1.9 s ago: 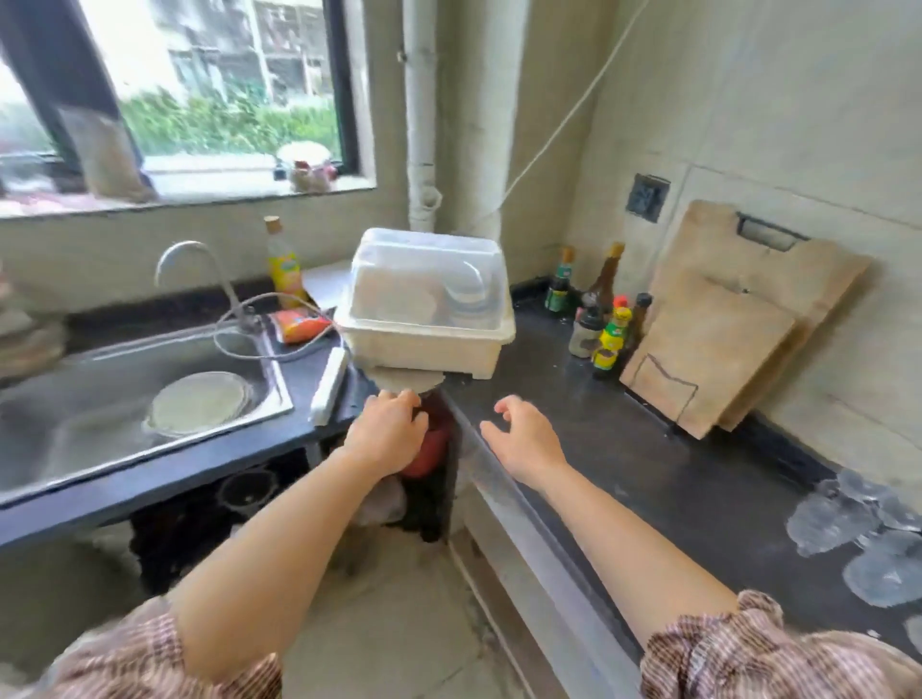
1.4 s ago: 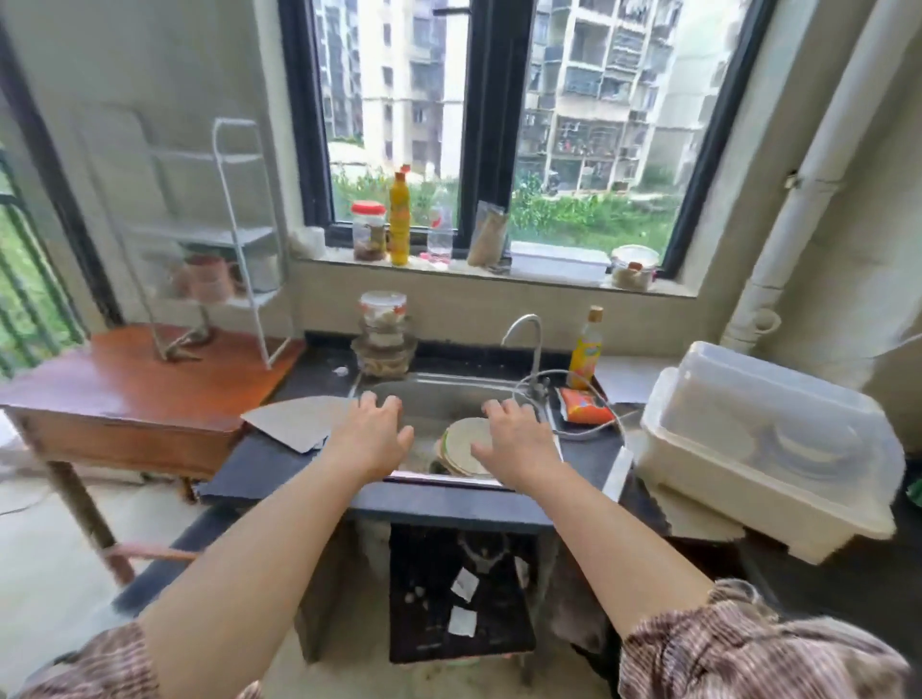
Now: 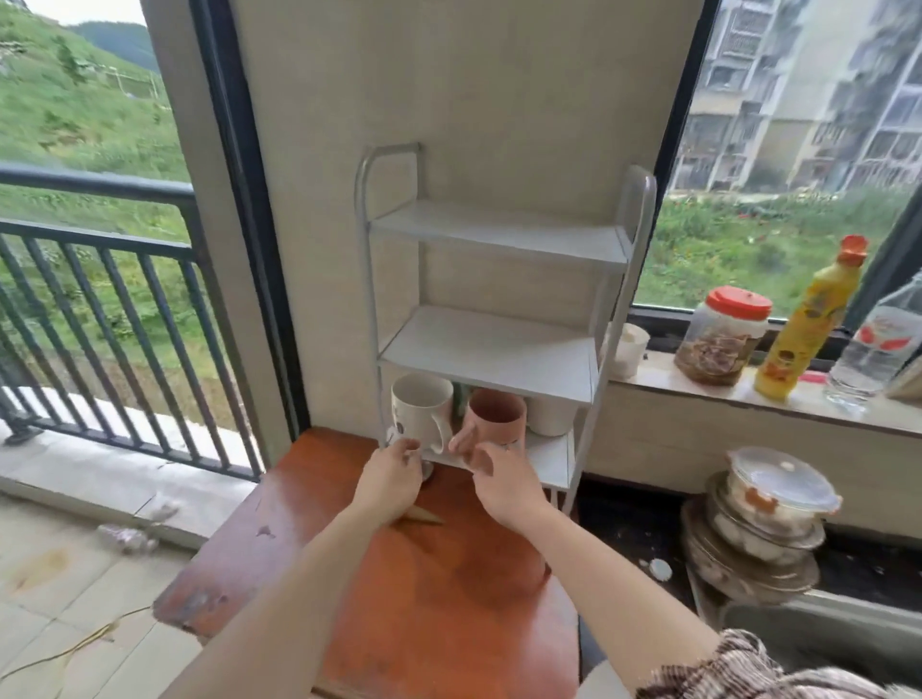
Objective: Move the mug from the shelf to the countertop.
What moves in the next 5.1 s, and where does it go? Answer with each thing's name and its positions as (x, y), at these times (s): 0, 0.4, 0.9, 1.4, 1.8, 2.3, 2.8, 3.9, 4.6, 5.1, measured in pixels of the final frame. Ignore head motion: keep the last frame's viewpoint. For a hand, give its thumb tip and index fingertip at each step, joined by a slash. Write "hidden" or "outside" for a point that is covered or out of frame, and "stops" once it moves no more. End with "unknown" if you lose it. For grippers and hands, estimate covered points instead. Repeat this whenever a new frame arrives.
white ceramic mug: (421, 409) (416, 404) (418, 406) (448, 449) outside hidden hidden hidden hidden hidden
salmon-pink mug: (494, 422) (492, 424) (497, 438) (532, 508) outside hidden hidden hidden hidden hidden
left hand: (414, 452)/(418, 444) (423, 421)/(440, 427) (436, 416)/(433, 441) (449, 461)/(457, 477) outside unknown
right hand: (481, 468)/(470, 459) (457, 436)/(452, 441) (493, 443)/(484, 470) (551, 504)/(543, 536) outside unknown

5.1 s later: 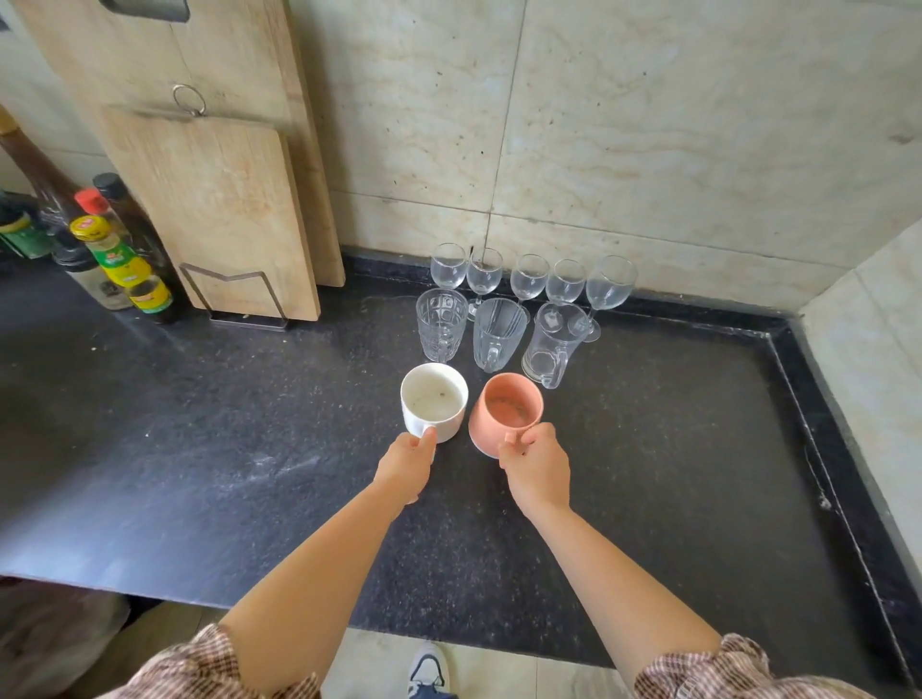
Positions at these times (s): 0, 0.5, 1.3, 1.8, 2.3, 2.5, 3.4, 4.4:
left hand: (429, 426)/(425, 447) (137, 509)/(136, 509) unknown
right hand: (511, 433)/(519, 442) (235, 488)/(247, 463) unknown

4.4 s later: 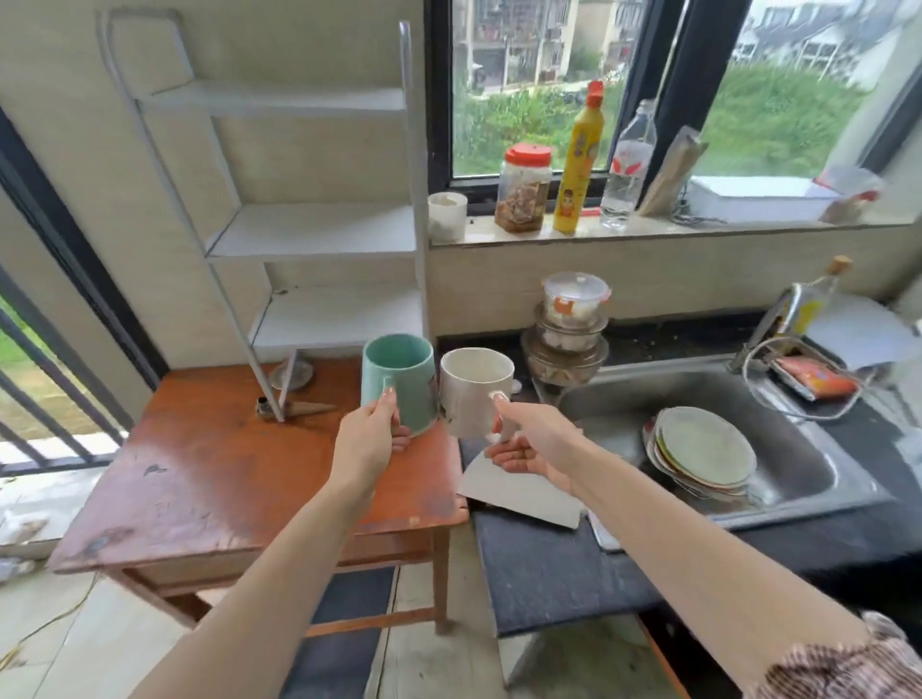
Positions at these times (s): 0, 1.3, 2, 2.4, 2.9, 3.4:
mint-green mug: (399, 380) outside hidden hidden hidden hidden
white mug with small print: (477, 391) outside hidden hidden hidden hidden
left hand: (386, 387)/(402, 418) outside unknown
right hand: (494, 393)/(495, 431) outside unknown

